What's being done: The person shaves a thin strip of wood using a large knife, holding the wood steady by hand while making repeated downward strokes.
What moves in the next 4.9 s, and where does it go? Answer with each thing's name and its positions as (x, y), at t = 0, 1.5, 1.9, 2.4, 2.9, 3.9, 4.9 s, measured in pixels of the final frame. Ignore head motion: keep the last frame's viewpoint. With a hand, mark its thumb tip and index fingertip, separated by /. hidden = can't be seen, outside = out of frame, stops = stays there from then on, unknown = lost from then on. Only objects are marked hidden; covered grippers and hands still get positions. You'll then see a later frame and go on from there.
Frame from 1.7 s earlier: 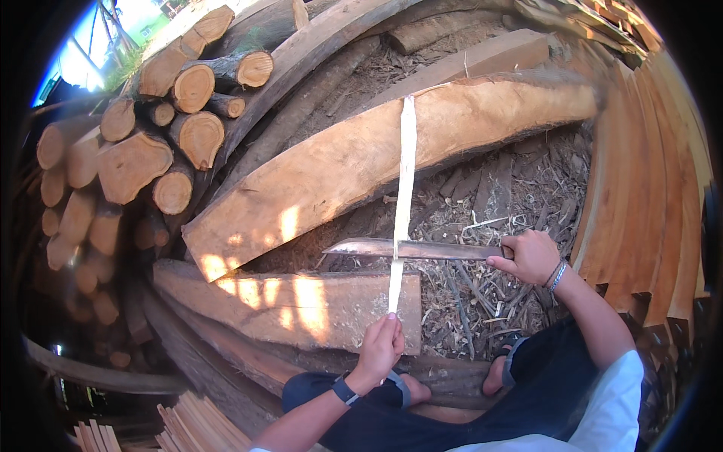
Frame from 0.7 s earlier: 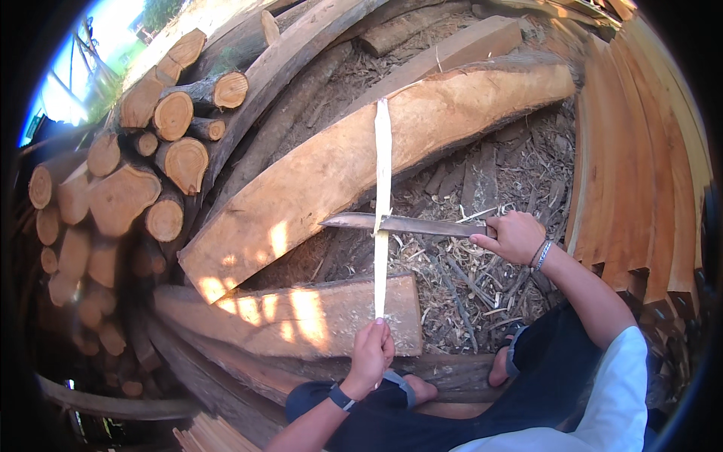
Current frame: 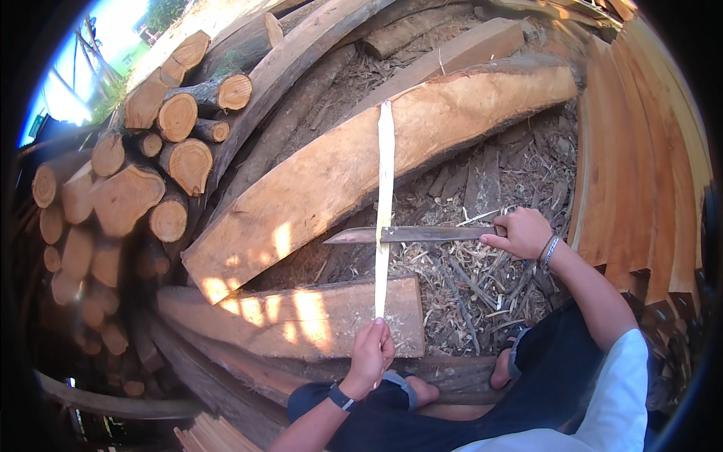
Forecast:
large knife: (427, 234) (423, 241) (424, 245) (423, 216) (421, 216) (412, 228) (414, 244)
thin pale wood strip: (384, 219) hidden (377, 236) (374, 237) (373, 235) (369, 240) (374, 247)
right hand: (481, 236)/(506, 238) (478, 239)/(505, 239) (479, 242)/(504, 243) (479, 233)/(504, 237) (477, 232)/(501, 235) (470, 244)/(493, 243) (467, 265)/(490, 261)

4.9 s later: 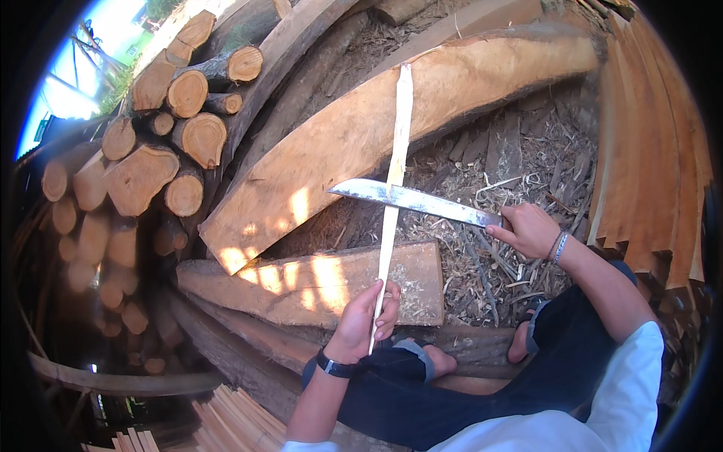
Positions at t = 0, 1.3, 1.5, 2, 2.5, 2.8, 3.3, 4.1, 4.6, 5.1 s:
large knife: (434, 206) (433, 248) (434, 223) (431, 253) (429, 264) (425, 269) (419, 276) (406, 276) (406, 267) (410, 230)
left hand: (379, 279)/(394, 297) (374, 278)/(381, 297) (373, 278)/(381, 296) (371, 277)/(378, 297) (370, 279)/(379, 295) (370, 280)/(379, 294) (374, 282)/(380, 296) (376, 280)/(383, 296) (374, 279)/(383, 298) (372, 287)/(376, 315)
right hand: (489, 229)/(512, 226) (479, 252)/(507, 242) (480, 245)/(508, 238) (480, 262)/(507, 247) (477, 271)/(506, 254) (478, 277)/(507, 261) (471, 284)/(501, 269) (454, 285)/(484, 267) (464, 273)/(493, 257) (469, 250)/(496, 247)

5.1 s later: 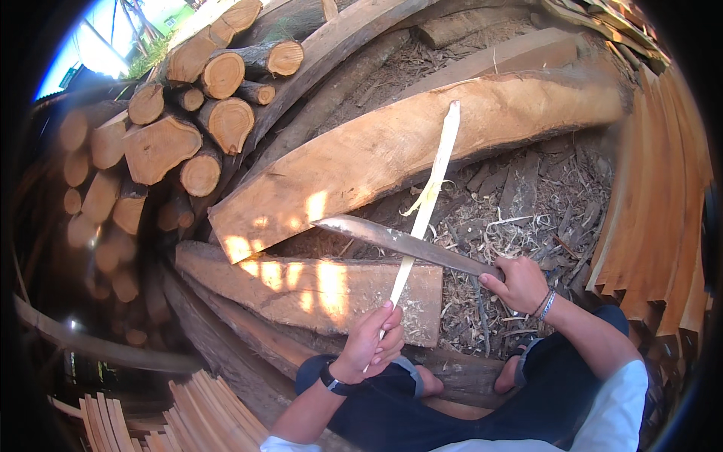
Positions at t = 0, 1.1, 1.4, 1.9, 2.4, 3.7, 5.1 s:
large knife: (427, 251) (409, 267) (406, 269) (418, 280) (411, 282) (401, 271) (418, 240)
thin pale wood strip: (419, 229) (355, 211) (364, 213) (388, 207) stops
left hand: (386, 299)/(386, 327) (363, 289)/(372, 304) (365, 292)/(371, 310) (379, 286)/(384, 305) (380, 287)/(381, 300) (386, 283)/(395, 303) (382, 285)/(386, 313)
right hand: (481, 279)/(504, 279) (459, 286)/(487, 279) (460, 290)/(487, 281) (471, 289)/(498, 280) (467, 297)/(494, 288) (459, 289)/(486, 286) (472, 269)/(499, 267)

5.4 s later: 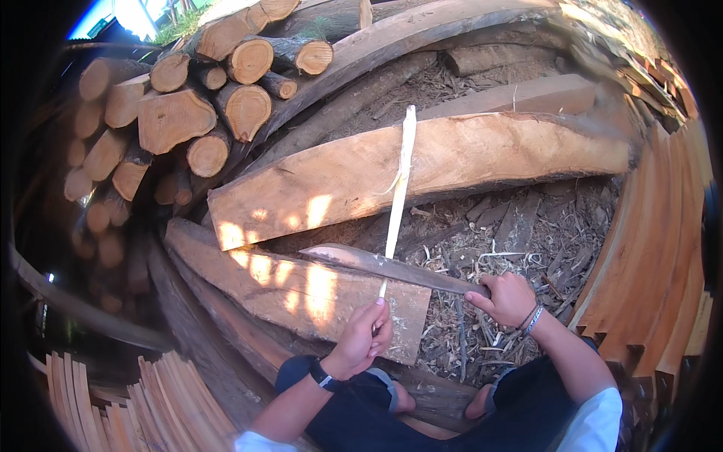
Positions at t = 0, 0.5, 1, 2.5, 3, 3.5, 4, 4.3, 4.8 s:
large knife: (412, 275) (412, 284) (425, 263) (431, 259) (428, 274) (430, 259) (430, 264) (435, 259) (436, 249)
right hand: (465, 297)/(490, 297) (461, 305)/(486, 303) (461, 290)/(486, 291) (468, 278)/(491, 282) (469, 292)/(492, 293) (467, 280)/(490, 283) (469, 278)/(493, 284) (473, 277)/(496, 282) (469, 274)/(490, 285)

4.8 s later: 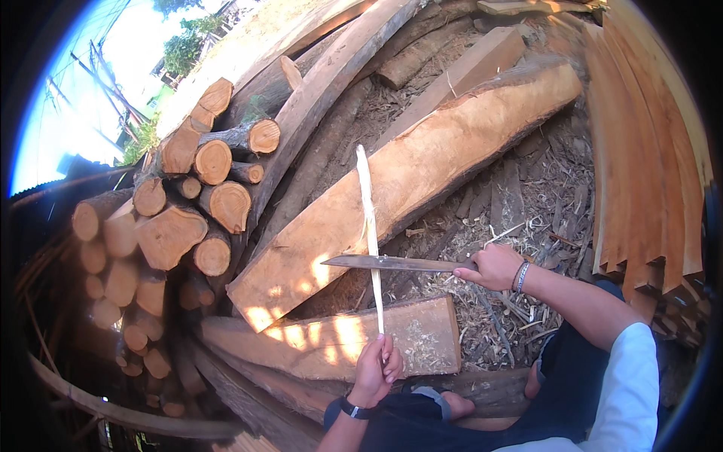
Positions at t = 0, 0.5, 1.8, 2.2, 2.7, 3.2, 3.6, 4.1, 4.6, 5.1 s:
large knife: (420, 264) (424, 267) (431, 268) (432, 278) (430, 267) (433, 244) (431, 251) (426, 248) (427, 278) (427, 248)
thin pale wood strip: (373, 246) (376, 249) (377, 247) (381, 250) (387, 250) stops
left hand: (379, 334)/(385, 356) (389, 327)/(407, 321) (386, 304)/(395, 323) stops
right hand: (456, 273)/(485, 273) (460, 274)/(489, 272) (469, 275)/(495, 267) (468, 281)/(497, 268) (466, 277)/(493, 266) (469, 260)/(494, 250) (471, 263)/(496, 255) (466, 261)/(490, 253) (466, 281)/(493, 269) (466, 264)/(492, 257)

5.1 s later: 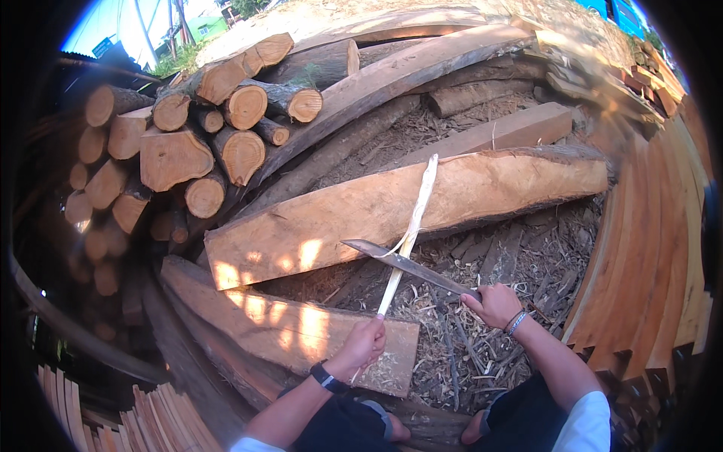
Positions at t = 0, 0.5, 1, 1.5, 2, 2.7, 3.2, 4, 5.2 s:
large knife: (429, 275) (427, 287) (424, 292) (426, 281) (433, 277) (443, 259) (438, 278) (452, 259) (445, 276)
thin pale wood strip: (399, 267) (402, 265) (399, 267) (399, 266) (401, 267) (408, 269) (408, 273) (415, 272) (415, 273)
left hand: (380, 313)/(378, 337) (381, 316)/(379, 338) (380, 317)/(377, 339) (379, 317)/(375, 339) (380, 319)/(377, 341) (382, 321)/(378, 343) (381, 326)/(377, 347) (387, 326)/(382, 346) (382, 332)/(380, 354)
right hand: (461, 301)/(483, 304) (461, 304)/(484, 304) (458, 312)/(480, 315) (458, 307)/(478, 310) (463, 300)/(485, 302) (470, 288)/(490, 296) (466, 292)/(489, 298) (474, 280)/(493, 291) (469, 289)/(492, 297)

